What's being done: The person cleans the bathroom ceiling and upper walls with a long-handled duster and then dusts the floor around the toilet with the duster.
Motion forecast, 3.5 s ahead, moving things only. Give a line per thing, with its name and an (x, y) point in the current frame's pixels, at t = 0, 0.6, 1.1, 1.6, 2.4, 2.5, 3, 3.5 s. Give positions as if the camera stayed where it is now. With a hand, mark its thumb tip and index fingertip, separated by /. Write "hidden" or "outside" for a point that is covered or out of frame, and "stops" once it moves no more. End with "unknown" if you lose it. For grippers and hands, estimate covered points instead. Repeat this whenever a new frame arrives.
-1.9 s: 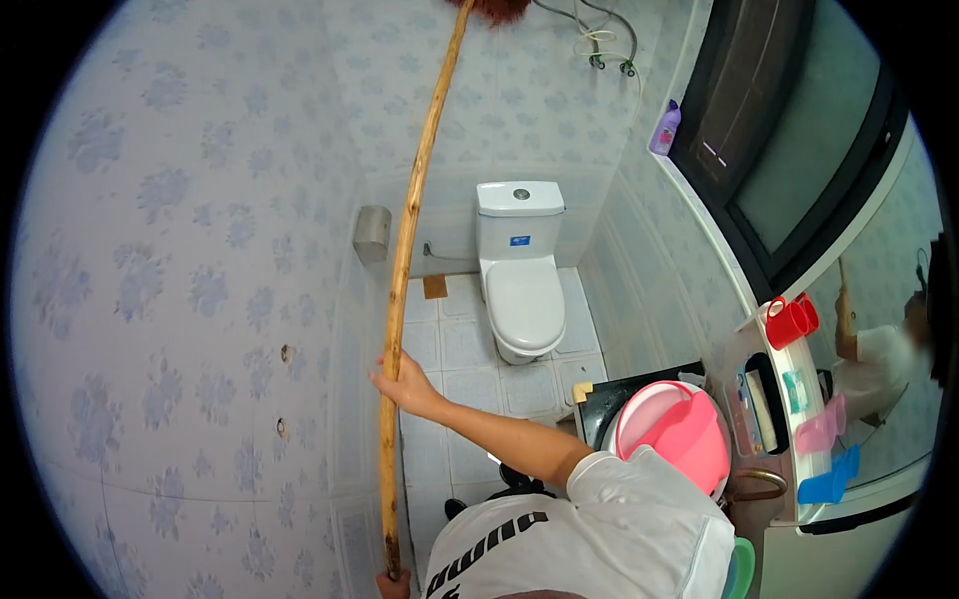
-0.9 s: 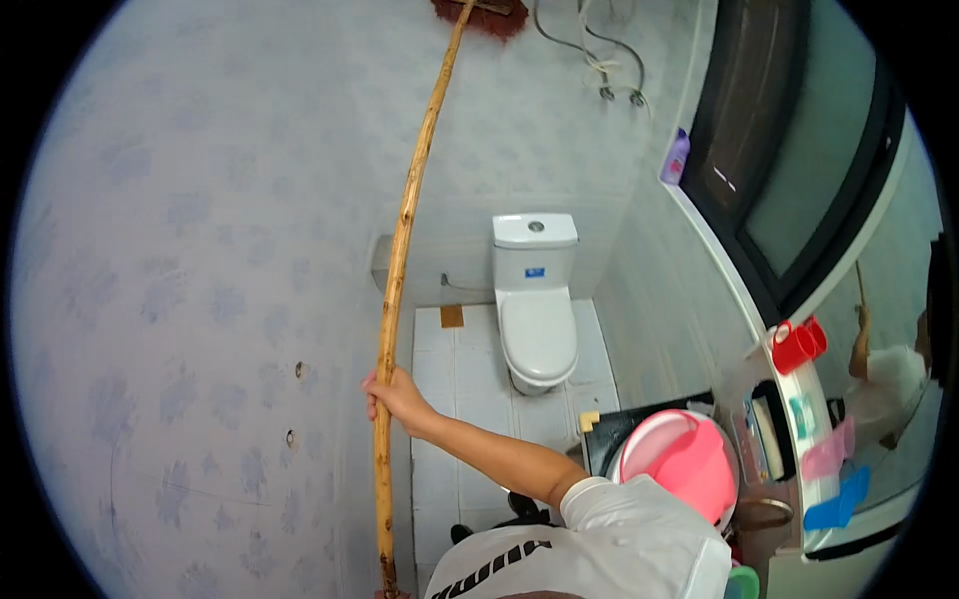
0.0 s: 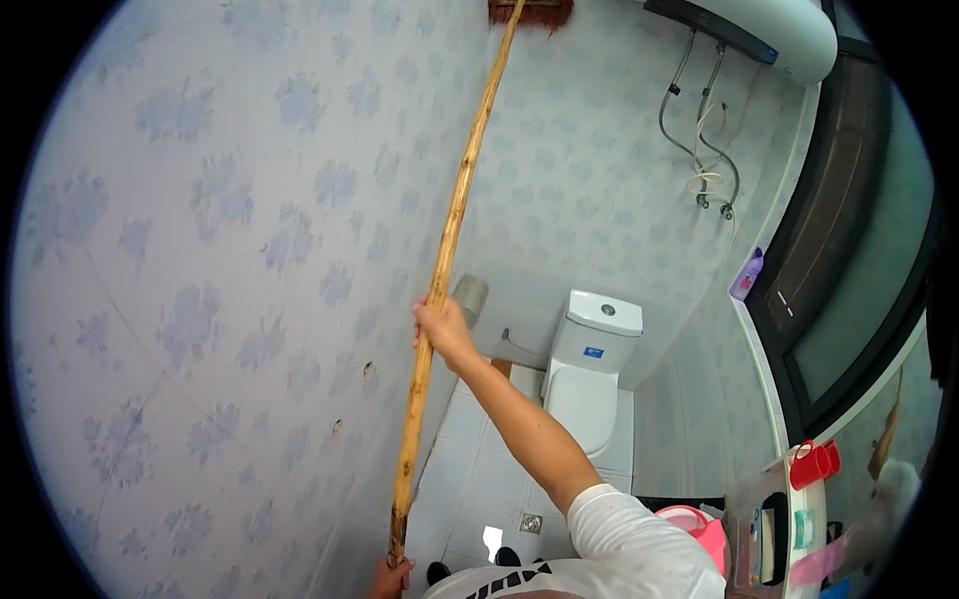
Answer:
wooden-handled mop with reddish-brown head: (450, 240) (435, 213) (421, 187) (480, 162) (469, 235) (467, 249) (486, 167) (496, 223)

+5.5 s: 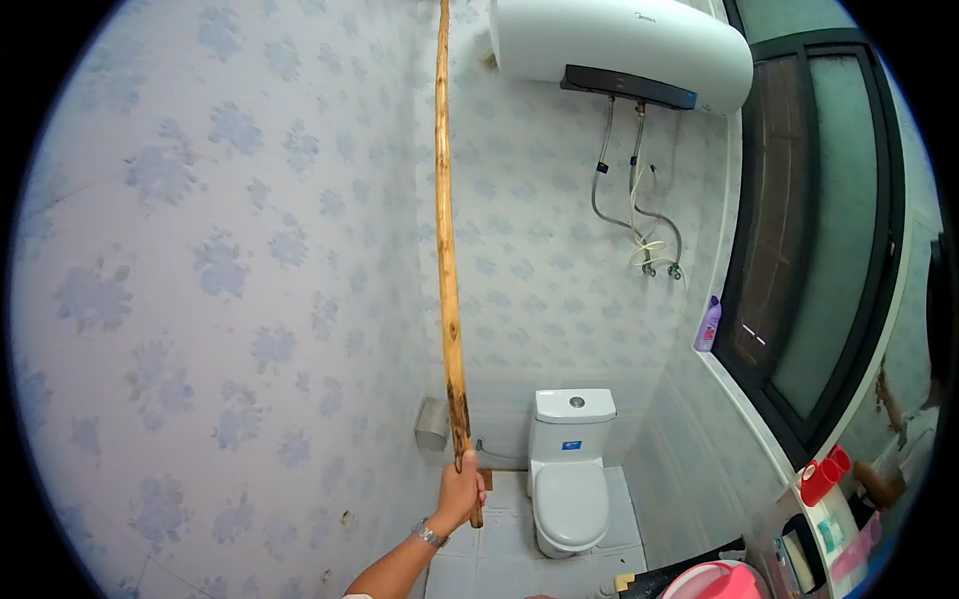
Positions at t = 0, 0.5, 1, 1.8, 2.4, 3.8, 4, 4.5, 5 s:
wooden-handled mop with reddish-brown head: (445, 240) hidden hidden (453, 324) (468, 387) (481, 360) (479, 364) (473, 381) (493, 405)

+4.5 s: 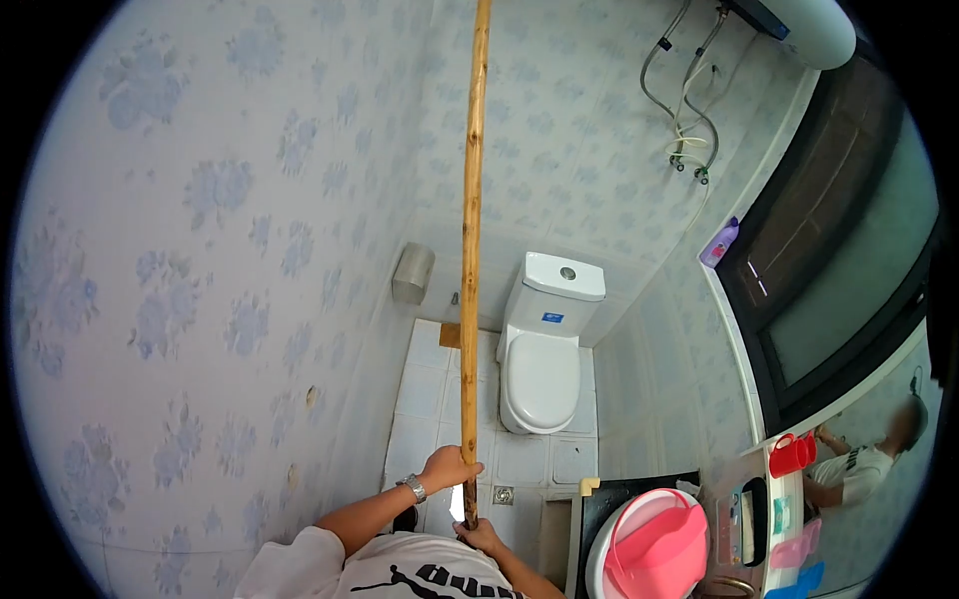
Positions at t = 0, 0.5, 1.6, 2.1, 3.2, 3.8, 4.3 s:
wooden-handled mop with reddish-brown head: (470, 232) (488, 263) (502, 352) (500, 360) (485, 367) (512, 289) (496, 311)
left hand: (483, 470)/(467, 473) (517, 457)/(496, 466) (512, 435)/(475, 423) (510, 446)/(474, 431) (512, 433)/(504, 437) (543, 380)/(537, 384) (527, 429)/(524, 426)
right hand: (454, 526)/(462, 534) (486, 566)/(492, 571) (496, 566)/(501, 573) (494, 574)/(500, 580) outside (518, 573)/(525, 575) (505, 569)/(510, 570)

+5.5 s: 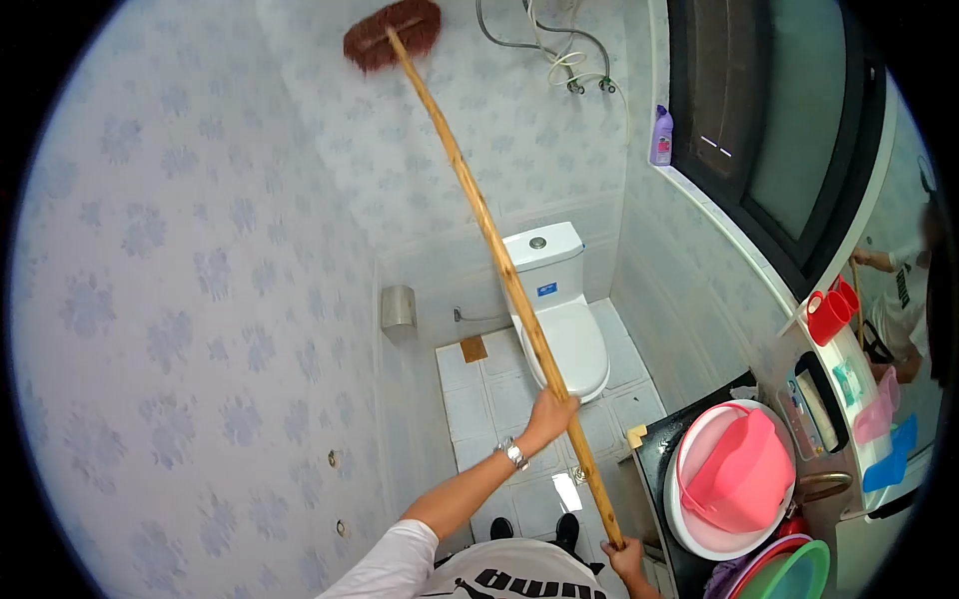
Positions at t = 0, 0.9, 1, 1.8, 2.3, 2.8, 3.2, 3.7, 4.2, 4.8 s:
wooden-handled mop with reddish-brown head: (501, 258) (527, 232) (527, 219) (531, 271) (534, 288) (509, 288) (506, 323) (478, 311) (457, 339) (493, 327)
left hand: (576, 399)/(569, 401) (570, 341)/(561, 340) (566, 312)/(556, 314) (577, 407)/(566, 413) (576, 411)/(572, 416) (536, 339)/(535, 345) (558, 434)/(557, 441) (522, 381)/(522, 386) (519, 418)/(518, 422) (556, 425)/(555, 429)
right hand: (602, 545)/(610, 548) (572, 513)/(579, 517) (571, 497)/(578, 502) (592, 573)/(597, 577) (597, 580)/(603, 585) (590, 535)/(599, 540) (598, 589)/(606, 592) (597, 550)/(604, 550) (600, 568)/(607, 566) (614, 580)/(621, 581)

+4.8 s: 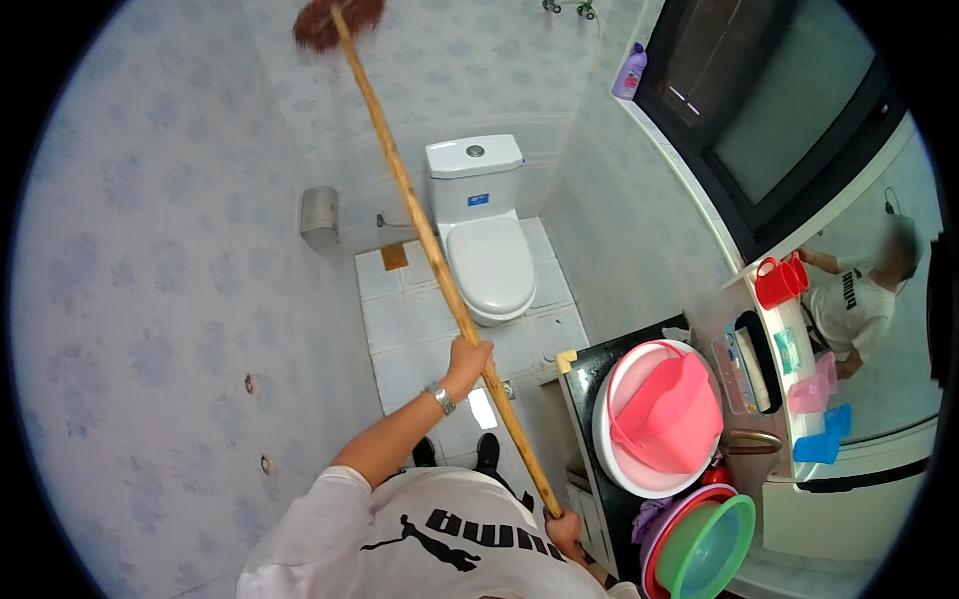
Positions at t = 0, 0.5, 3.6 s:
wooden-handled mop with reddish-brown head: (424, 232) (459, 202) (369, 129)
left hand: (489, 343)/(488, 348) (497, 310)/(484, 311) (412, 493)/(403, 491)
right hand: (546, 511)/(553, 512) (512, 447)/(520, 450) (356, 189)/(364, 208)

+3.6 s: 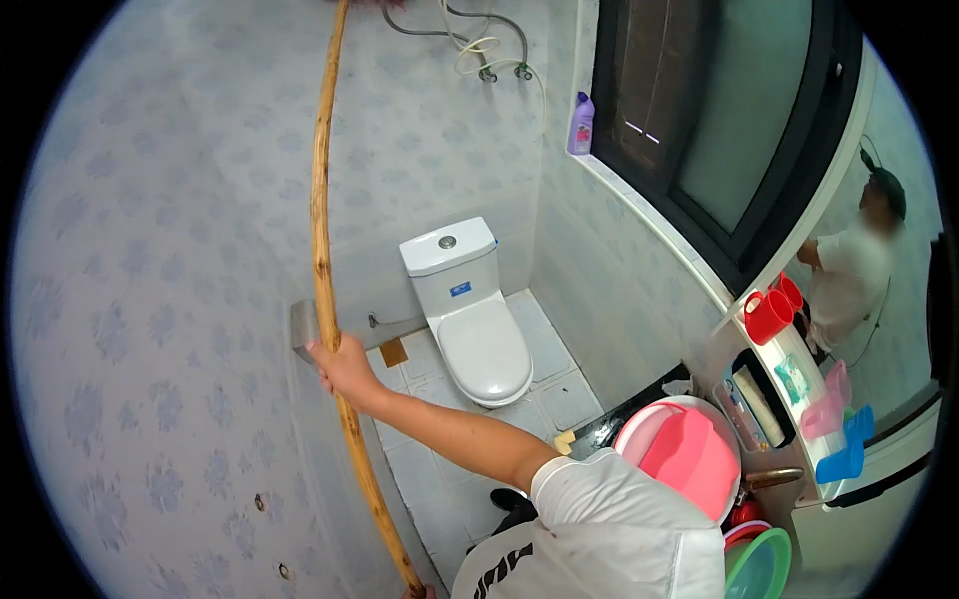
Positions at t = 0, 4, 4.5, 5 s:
wooden-handled mop with reddish-brown head: (322, 262) hidden hidden (466, 238)

